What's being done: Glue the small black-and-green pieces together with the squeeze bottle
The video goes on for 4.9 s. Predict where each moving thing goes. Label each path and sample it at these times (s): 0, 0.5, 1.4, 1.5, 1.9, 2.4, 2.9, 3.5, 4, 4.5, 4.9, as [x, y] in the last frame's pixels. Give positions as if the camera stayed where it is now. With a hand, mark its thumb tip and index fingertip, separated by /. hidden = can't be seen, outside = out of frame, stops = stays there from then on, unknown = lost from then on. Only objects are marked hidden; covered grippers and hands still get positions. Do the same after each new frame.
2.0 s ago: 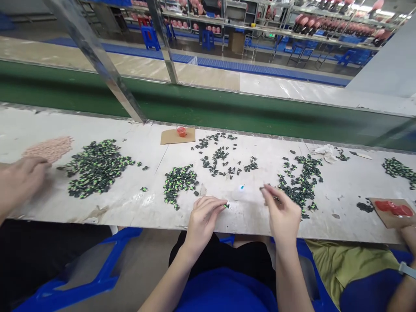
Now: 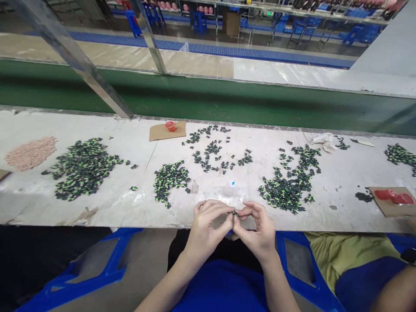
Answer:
clear squeeze bottle with blue tip: [231, 187] [231, 187] [230, 184] [230, 185] [242, 196] [264, 195] [257, 195] [243, 196] stops
small black-and-green piece: [234, 213] [242, 220] hidden hidden hidden hidden hidden hidden hidden hidden hidden
small black piece: [235, 213] [243, 220] hidden hidden hidden hidden hidden hidden hidden hidden hidden
small black-and-green piece: hidden hidden hidden hidden hidden [202, 177] [222, 197] stops
small heap of black-and-green pieces: [170, 179] [170, 179] [173, 175] [175, 177] [184, 185] [184, 192] stops
left hand: [231, 215]/[236, 214] [239, 220]/[245, 220] [187, 186]/[187, 170] [189, 191]/[192, 175] [192, 180]/[198, 173] [195, 176]/[206, 178] [221, 198]/[224, 194] stops
right hand: [236, 217]/[241, 204] [244, 222]/[244, 218] [226, 190]/[231, 176] [226, 190]/[230, 181] [233, 200]/[242, 196] [262, 198]/[264, 192] [257, 192]/[256, 192] [243, 193]/[243, 201] stops

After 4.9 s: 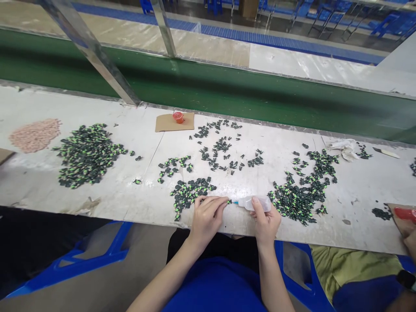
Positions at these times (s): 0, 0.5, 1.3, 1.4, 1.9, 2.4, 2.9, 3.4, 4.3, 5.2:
clear squeeze bottle with blue tip: [254, 204] [261, 185] [230, 181] stops
small black-and-green piece: [230, 201] [229, 202] [230, 205] [228, 205] [234, 205] [236, 211] [236, 212] [238, 214] [236, 219] hidden
small black piece: hidden hidden hidden [232, 168] [243, 205] [238, 209] [238, 210] [239, 212] [237, 219] hidden
left hand: [225, 202]/[230, 201] [226, 203]/[231, 199] [224, 202]/[229, 204] [223, 203]/[229, 204] [228, 205]/[235, 202] [229, 209]/[237, 208] [229, 207]/[237, 210] [229, 208]/[240, 211] [226, 216]/[239, 219] [208, 178]/[213, 181]
right hand: [253, 197]/[252, 210] [251, 189]/[269, 187] [234, 171]/[228, 174] [234, 169]/[229, 172] [244, 207]/[239, 197] [237, 212]/[235, 208] [238, 213]/[237, 209] [239, 216]/[237, 210] [235, 223]/[236, 213] [224, 186]/[232, 178]

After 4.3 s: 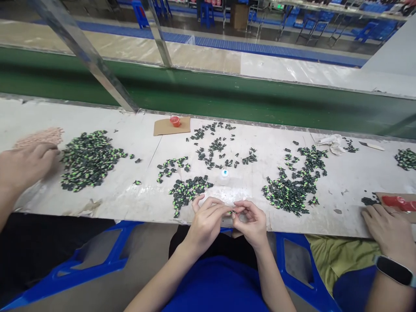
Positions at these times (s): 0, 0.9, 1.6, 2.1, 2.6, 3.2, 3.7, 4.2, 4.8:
clear squeeze bottle with blue tip: [224, 175] [226, 177] [259, 200] [255, 200] [253, 200] [255, 199] [254, 199] [261, 192] [233, 180]
left hand: [223, 208]/[235, 211] [205, 176]/[210, 179] [227, 204]/[230, 203] stops
right hand: [231, 215]/[232, 206] [220, 182]/[227, 175] [261, 194]/[259, 199] [256, 197]/[257, 205] [255, 197]/[256, 205] [256, 196]/[257, 206] [256, 195]/[257, 207] [260, 195]/[266, 196] [233, 189]/[235, 173]

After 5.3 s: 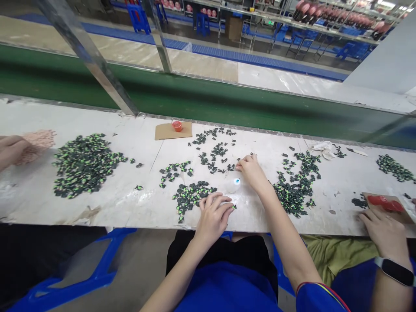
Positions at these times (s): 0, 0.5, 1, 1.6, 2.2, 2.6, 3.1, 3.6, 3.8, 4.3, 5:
clear squeeze bottle with blue tip: [236, 184] [236, 184] [236, 184] [236, 184] [236, 184] [236, 184] [235, 186] [268, 201] [262, 202] [255, 197] [251, 196]
small black-and-green piece: [235, 206] [236, 203] [236, 206] [238, 211] [239, 215] [287, 207] hidden hidden hidden hidden hidden
small black piece: [236, 167] [240, 202] [238, 205] [240, 210] [240, 215] [288, 207] hidden hidden hidden hidden hidden
left hand: [231, 208]/[234, 207] [229, 204]/[234, 201] [230, 205]/[237, 205] [230, 207]/[239, 209] [229, 211]/[242, 213] [204, 184]/[212, 181] [202, 181]/[213, 181] [221, 202]/[229, 203] [219, 204]/[225, 202] [223, 203]/[228, 202] [223, 203]/[229, 201]
right hand: [237, 166]/[235, 168] [244, 203]/[237, 198] [239, 208]/[236, 208] [240, 213]/[238, 211] [238, 217]/[244, 210] [278, 198]/[279, 201] [227, 191]/[234, 184] [264, 200]/[264, 195] [260, 200]/[260, 198] [252, 194]/[252, 202] [248, 192]/[247, 201]

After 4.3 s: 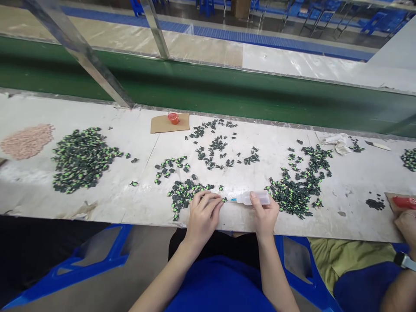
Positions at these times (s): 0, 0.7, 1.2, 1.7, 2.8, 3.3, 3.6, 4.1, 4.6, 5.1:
clear squeeze bottle with blue tip: [252, 198] [249, 196] [248, 196] [248, 197] [237, 181] stops
small black-and-green piece: [225, 199] [226, 198] [225, 199] [225, 199] [226, 201] [225, 205] [224, 204] [232, 208] [233, 212] [236, 212]
small black piece: hidden hidden hidden hidden hidden [256, 160] [266, 159] [238, 208] stops
left hand: [220, 201]/[225, 201] [219, 201]/[226, 200] [219, 201]/[226, 200] [219, 201]/[226, 200] [223, 201]/[225, 201] [220, 206]/[226, 203] [216, 205]/[224, 203] [224, 207]/[233, 204] [224, 208]/[234, 209] [227, 209]/[237, 209]
right hand: [251, 193]/[250, 201] [246, 191]/[246, 200] [246, 191]/[246, 198] [246, 191]/[246, 199] [229, 189]/[237, 176] [256, 164]/[255, 160] [267, 161]/[263, 162] [237, 211]/[235, 208] [235, 212]/[233, 213] [237, 215]/[238, 207]

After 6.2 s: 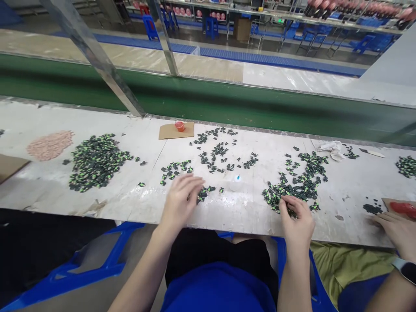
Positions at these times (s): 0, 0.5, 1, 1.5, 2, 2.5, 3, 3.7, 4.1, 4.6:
clear squeeze bottle with blue tip: [237, 181] [237, 183] [267, 197] [247, 203] [245, 203] [245, 203] [245, 203] [255, 191] [254, 182] [254, 183]
left hand: [201, 187]/[207, 183] [199, 176]/[204, 181] [223, 210]/[226, 209] [221, 206]/[223, 200] [222, 205]/[223, 203] [221, 205]/[223, 203] [222, 205]/[223, 203] [220, 206]/[225, 201] [214, 198]/[219, 196] [221, 169]/[223, 171]
right hand: [282, 200]/[280, 198] [230, 187]/[237, 181] [263, 196]/[266, 197] [246, 201]/[249, 209] [244, 201]/[248, 210] [244, 201]/[248, 210] [246, 200]/[249, 210] [249, 196]/[263, 198] [243, 187]/[262, 182] [268, 194]/[278, 188]

